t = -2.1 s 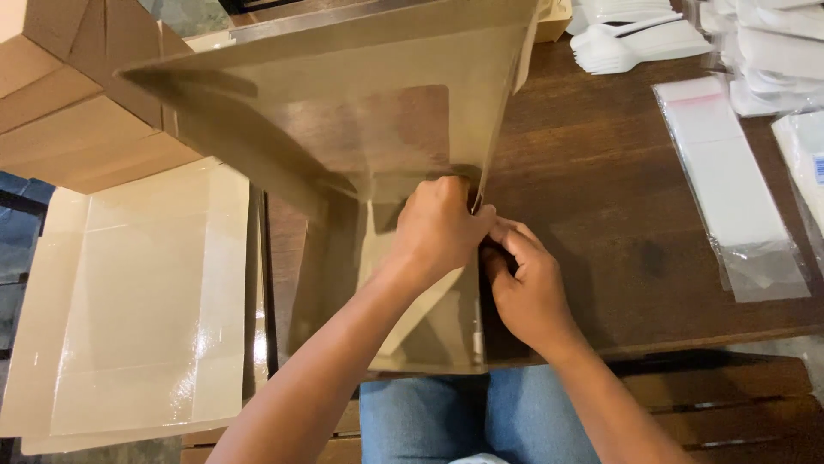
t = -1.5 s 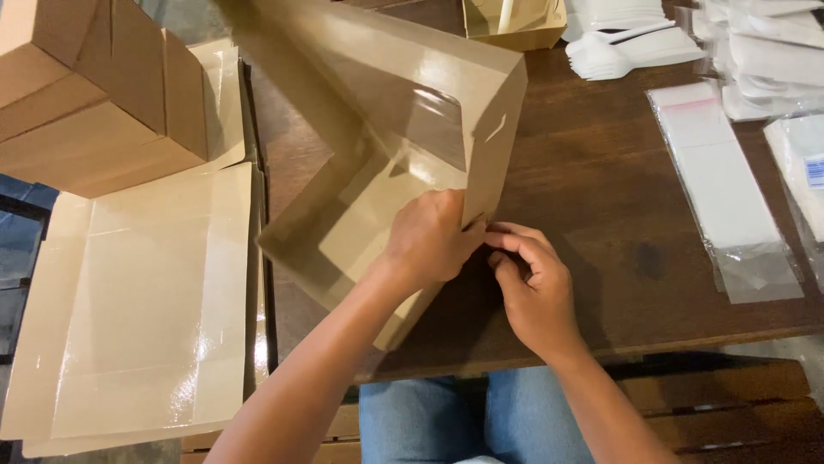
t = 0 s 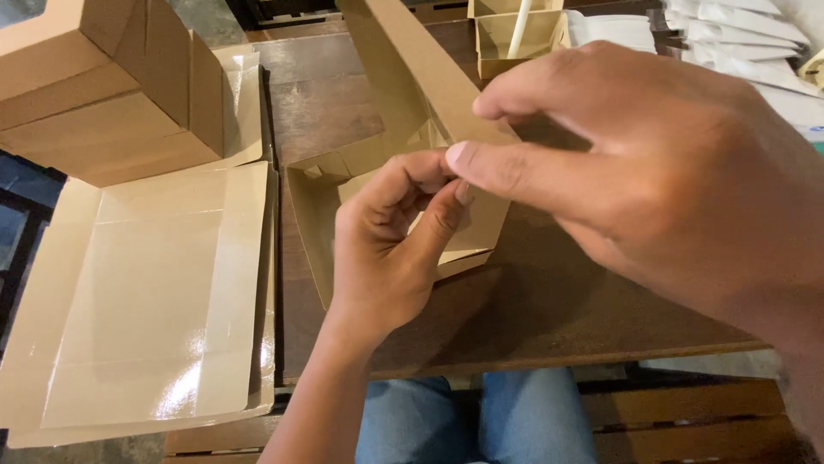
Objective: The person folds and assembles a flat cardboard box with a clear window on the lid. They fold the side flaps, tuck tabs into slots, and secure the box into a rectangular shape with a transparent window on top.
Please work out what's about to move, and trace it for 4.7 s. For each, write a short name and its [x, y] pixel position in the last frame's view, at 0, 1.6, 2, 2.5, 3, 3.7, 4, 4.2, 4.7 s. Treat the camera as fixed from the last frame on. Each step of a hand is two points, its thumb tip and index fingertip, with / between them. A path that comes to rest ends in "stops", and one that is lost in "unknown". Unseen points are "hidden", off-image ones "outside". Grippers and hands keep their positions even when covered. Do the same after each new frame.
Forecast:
brown cardboard box with window lid: [393, 148] [417, 149] [407, 140] [417, 136] [423, 127] [427, 133] [423, 133] [421, 137] [423, 140]
left hand: [465, 192]/[470, 165] [503, 206]/[516, 189] [502, 188]/[497, 173] [497, 145]/[455, 211] [524, 159]/[509, 208] [523, 197]/[507, 190] [526, 202]/[513, 196] [525, 210]/[512, 187] [520, 197]/[525, 201]

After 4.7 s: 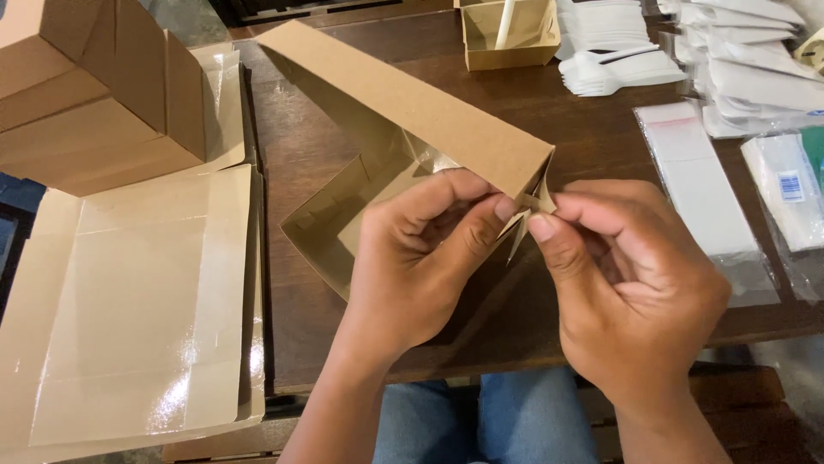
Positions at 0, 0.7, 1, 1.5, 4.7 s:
brown cardboard box with window lid: [402, 148] [421, 147] [419, 153] [412, 172] [392, 186]
left hand: [507, 208]/[513, 210] [505, 203]/[523, 193] [503, 209]/[520, 187] [534, 226]/[532, 229] [533, 166]/[547, 166]
right hand: [539, 214]/[545, 206] [549, 208]/[563, 174] [539, 212]/[551, 172] [543, 231]/[599, 184] [648, 181]/[674, 133]

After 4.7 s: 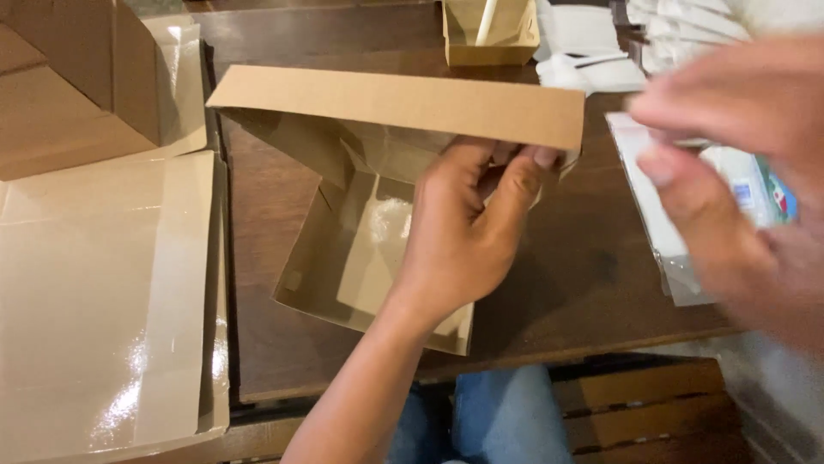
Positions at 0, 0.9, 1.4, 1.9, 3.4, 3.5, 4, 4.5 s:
brown cardboard box with window lid: [393, 180] [420, 180] [421, 175] [416, 186] [418, 214] [416, 213] stops
left hand: [543, 166]/[554, 167] [552, 171]/[558, 164] [552, 173]/[559, 174] [550, 182]/[561, 170] [543, 189]/[558, 183] [541, 182]/[554, 186] [544, 193]/[542, 200] [556, 203]/[555, 193]
right hand: [651, 186]/[680, 139] [573, 174]/[584, 160] [596, 180]/[597, 175] [598, 182]/[587, 177] [567, 203]/[588, 162] [572, 203]/[585, 165] [581, 206]/[585, 179] [589, 204]/[587, 179]

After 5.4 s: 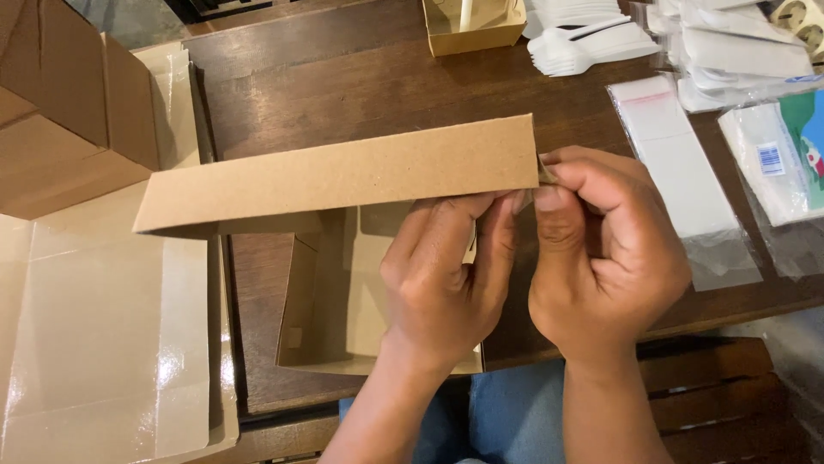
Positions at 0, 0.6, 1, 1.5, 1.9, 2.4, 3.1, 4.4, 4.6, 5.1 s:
brown cardboard box with window lid: [360, 219] [360, 231] [357, 218] [357, 218] [358, 189] [375, 188] [359, 247] [363, 288] [369, 291] [370, 275]
left hand: [504, 207]/[505, 196] [501, 215]/[507, 202] [491, 205]/[494, 212] [502, 209]/[501, 213] [496, 199]/[488, 221] [488, 206]/[496, 222] [501, 217]/[505, 218] [539, 256]/[537, 231] [501, 259]/[527, 269] [485, 239]/[531, 215]
right hand: [560, 186]/[551, 174] [560, 186]/[551, 173] [553, 192]/[539, 183] [551, 194]/[540, 192] [529, 202]/[533, 200] [502, 223]/[530, 211] [514, 245]/[539, 213] [555, 276]/[556, 195] [560, 228]/[564, 186] [560, 168]/[561, 151]

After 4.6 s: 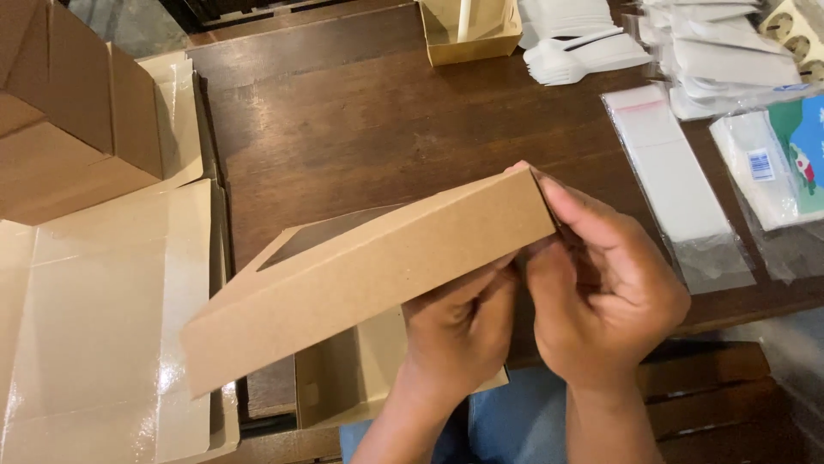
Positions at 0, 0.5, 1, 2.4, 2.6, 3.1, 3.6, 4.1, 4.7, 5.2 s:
brown cardboard box with window lid: [367, 290] [368, 274] [402, 247] [442, 316] [444, 323] [435, 325] [400, 330] [400, 332] [408, 334] [408, 338]
left hand: [494, 258]/[519, 267] [479, 239]/[522, 215] [358, 346]/[297, 346] [327, 191]/[349, 190] [340, 198]/[353, 212] [341, 204]/[350, 195] [349, 210]/[356, 208] [350, 213]/[351, 210] [335, 215]/[349, 217] [334, 219]/[351, 232]
right hand: [551, 228]/[554, 188] [550, 170]/[550, 154] [591, 106]/[580, 97] [490, 145]/[510, 157] [494, 163]/[510, 173] [504, 183]/[524, 203] [490, 209]/[505, 196] [368, 193]/[371, 208] [363, 217]/[363, 220] [361, 225]/[361, 229]

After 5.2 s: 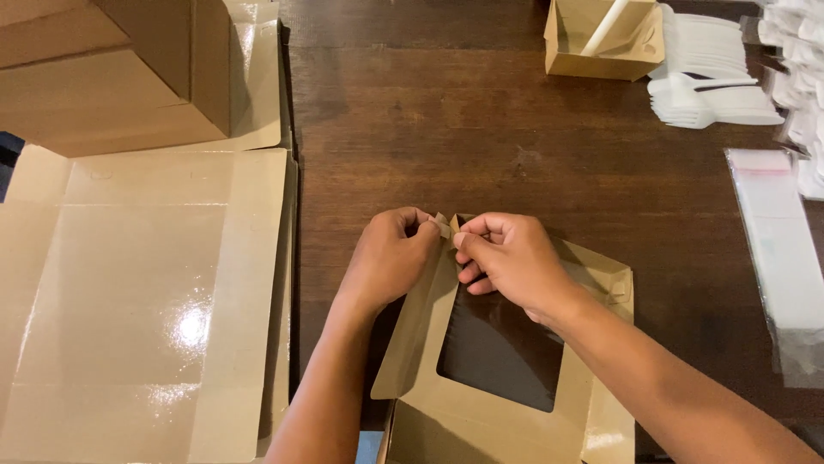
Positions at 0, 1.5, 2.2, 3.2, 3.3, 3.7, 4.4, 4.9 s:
left hand: [431, 228]/[442, 245] [445, 227]/[438, 221] [450, 237]/[441, 228] [444, 223]/[434, 237] [446, 226]/[435, 240] [431, 220]/[444, 233] [438, 240]/[450, 232] [427, 238]/[426, 217]

